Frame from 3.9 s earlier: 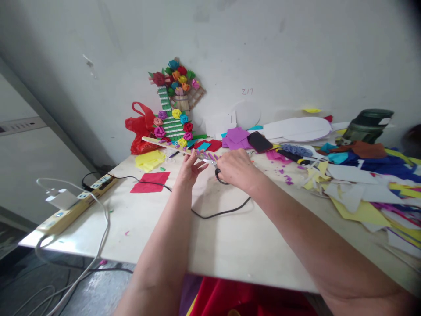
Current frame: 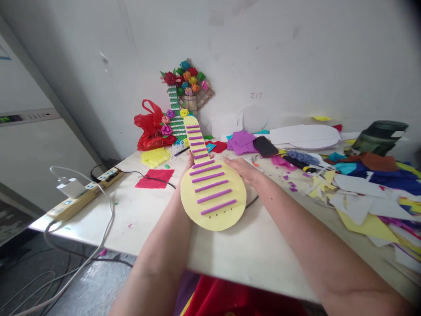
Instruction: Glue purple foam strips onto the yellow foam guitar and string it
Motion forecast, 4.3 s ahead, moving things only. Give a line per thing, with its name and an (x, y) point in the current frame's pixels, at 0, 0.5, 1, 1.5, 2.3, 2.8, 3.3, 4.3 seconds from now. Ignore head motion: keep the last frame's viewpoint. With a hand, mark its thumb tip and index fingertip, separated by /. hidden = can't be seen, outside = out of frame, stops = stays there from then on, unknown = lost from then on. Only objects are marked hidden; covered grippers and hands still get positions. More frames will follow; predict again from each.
yellow foam guitar with purple strips: (210, 183) (220, 177) (222, 177) (226, 176) (227, 178) (225, 179) (220, 174) (218, 175)
left hand: (193, 157)/(211, 161) (202, 154)/(207, 163) (207, 156)/(210, 160) (208, 161)/(207, 163) (212, 163)/(211, 165) (210, 165)/(215, 163) (197, 153)/(210, 159) (204, 163)/(209, 162)
right hand: (224, 159)/(220, 169) (229, 161)/(230, 162) (232, 160)/(232, 161) (237, 160)/(235, 161) (236, 162)/(233, 163) (235, 162)/(234, 164) (232, 157)/(233, 159) (229, 159)/(224, 156)

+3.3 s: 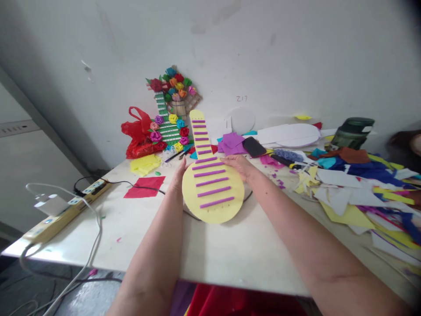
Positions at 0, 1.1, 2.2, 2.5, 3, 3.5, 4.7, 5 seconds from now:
yellow foam guitar with purple strips: (210, 177) (209, 179) (196, 169) (197, 171) (200, 172) (196, 172) (199, 174) (199, 175)
black-handled scissors: hidden hidden hidden hidden (233, 171) (240, 174) (222, 162) (222, 163)
left hand: (186, 159)/(199, 163) (194, 168)/(200, 166) (178, 165)/(183, 162) (181, 165)/(185, 164) (181, 164)/(187, 163) (178, 163)/(184, 163) (181, 165)/(187, 163) (181, 165)/(188, 164)
right hand: (221, 160)/(222, 162) (219, 162)/(214, 159) (224, 177)/(222, 179) (226, 179)/(226, 177) (235, 176)/(234, 171) (239, 178)/(241, 180) (226, 173)/(226, 163) (226, 172)/(226, 164)

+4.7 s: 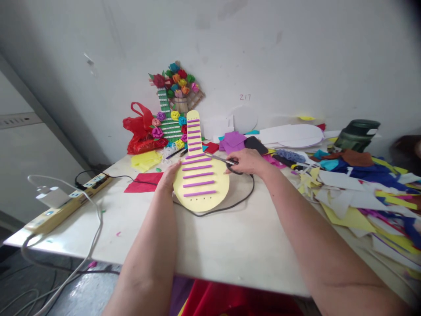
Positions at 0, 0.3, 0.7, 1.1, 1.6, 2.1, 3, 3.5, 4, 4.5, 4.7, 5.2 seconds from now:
left hand: (181, 162)/(188, 160) (182, 162)/(189, 161) (182, 163)/(189, 162) (182, 163)/(190, 163) (182, 163)/(189, 162) (182, 163)/(191, 163) (182, 163)/(191, 162) (183, 164)/(191, 163) (183, 164)/(191, 162) (186, 164)/(195, 162) (188, 164)/(196, 163) (189, 165)/(197, 165)
right hand: (227, 171)/(227, 162) (226, 170)/(227, 163) (227, 170)/(228, 162) (228, 170)/(229, 162) (229, 170)/(229, 163) (231, 169)/(228, 161) (235, 165)/(227, 159) (235, 165)/(227, 159) (237, 164)/(230, 157) (237, 162)/(228, 154) (236, 164)/(228, 155) (232, 167)/(224, 159)

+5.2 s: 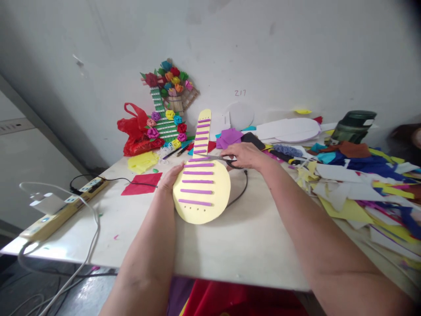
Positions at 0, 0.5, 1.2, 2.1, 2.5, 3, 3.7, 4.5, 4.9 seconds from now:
black-handled scissors: (218, 158) (217, 160) (218, 161) (219, 162) (220, 161) (240, 153) (257, 164) (259, 171) (270, 172)
right hand: (228, 165)/(220, 157) (231, 165)/(220, 159) (228, 167)/(221, 163) (230, 166)/(222, 163) (226, 168)/(222, 164) (238, 161)/(239, 153) (260, 172)/(261, 171) (263, 171)/(266, 169) (224, 155)/(217, 148)

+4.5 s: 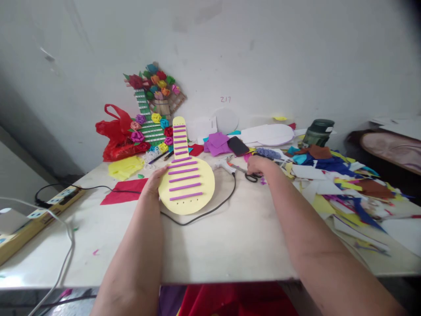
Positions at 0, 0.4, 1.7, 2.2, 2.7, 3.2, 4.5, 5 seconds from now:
black-handled scissors: (245, 173) (254, 174) (254, 174) (254, 174) (254, 174) hidden hidden hidden
white corded hot glue gun: (223, 165) hidden (221, 164) (226, 158) (231, 142) (218, 149) stops
right hand: (249, 173)/(251, 171) (212, 159)/(206, 152) (230, 170)/(225, 165) (231, 166)/(230, 155) (229, 150)/(232, 148) (219, 159)/(220, 162) (214, 157)/(220, 168) (217, 154)/(217, 164)

